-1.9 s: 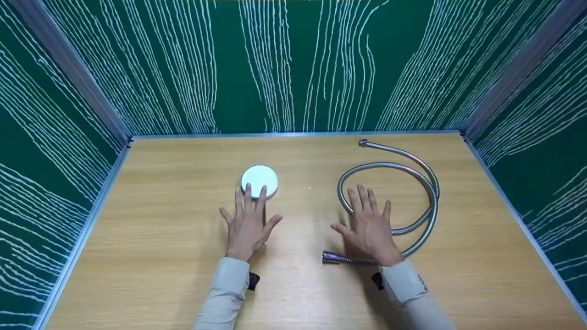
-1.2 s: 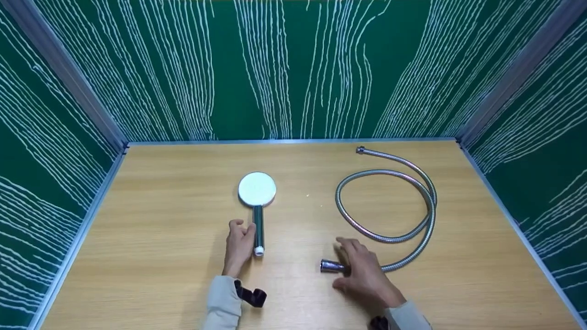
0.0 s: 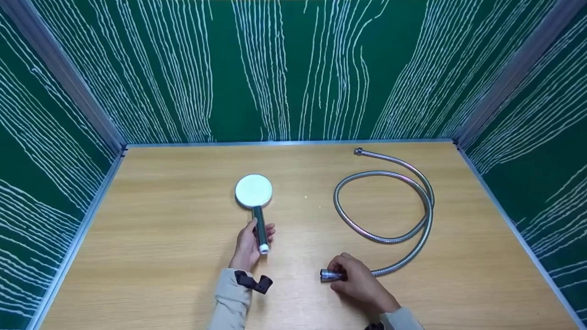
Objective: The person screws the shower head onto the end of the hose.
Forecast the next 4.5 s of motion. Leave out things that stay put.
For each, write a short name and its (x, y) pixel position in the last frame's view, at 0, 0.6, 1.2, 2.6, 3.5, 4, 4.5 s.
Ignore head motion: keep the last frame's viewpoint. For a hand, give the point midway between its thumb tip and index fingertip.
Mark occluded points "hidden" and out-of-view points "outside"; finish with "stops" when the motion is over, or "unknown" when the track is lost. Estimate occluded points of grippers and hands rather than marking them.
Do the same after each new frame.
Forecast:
chrome shower head with round white face: (256, 204) (255, 203) (253, 207) (244, 228) (243, 244) (240, 250) (238, 253)
left hand: (270, 218) (269, 216) (268, 220) (273, 234) (279, 247) stops
right hand: (341, 277) (343, 278) (342, 278) (340, 279) (337, 277) (335, 276) (330, 271)

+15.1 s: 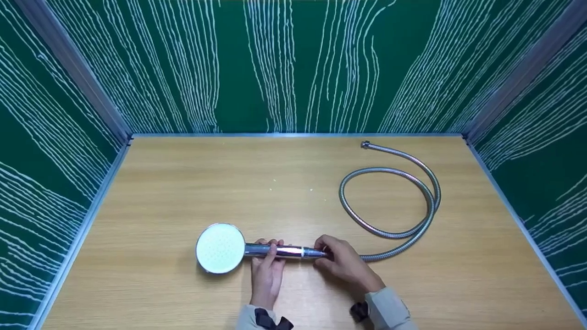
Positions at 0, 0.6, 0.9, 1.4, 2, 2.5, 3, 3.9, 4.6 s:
chrome shower head with round white face: (242, 249) (242, 249) (243, 250) (241, 251) (243, 249) (243, 248) (246, 236) (249, 207) (248, 214)
coiled metal shower hose: (431, 201) (431, 201) (432, 201) (429, 200) (432, 201) (430, 200) (431, 198) (425, 185) (423, 186)
left hand: (283, 241) (283, 242) (284, 242) (282, 243) (283, 242) (282, 241) (284, 230) (288, 202) (286, 209)
right hand: (327, 254) (326, 254) (328, 254) (327, 257) (328, 256) (327, 254) (328, 244) (330, 214) (328, 223)

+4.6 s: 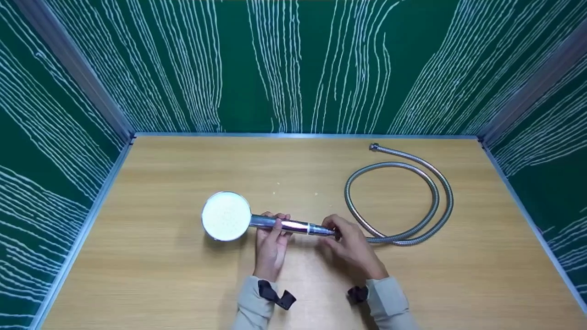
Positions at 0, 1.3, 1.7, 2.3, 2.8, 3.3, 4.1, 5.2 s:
chrome shower head with round white face: (249, 220) (249, 245) stops
left hand: (288, 216) (288, 241) stops
right hand: (333, 231) (334, 255) stops

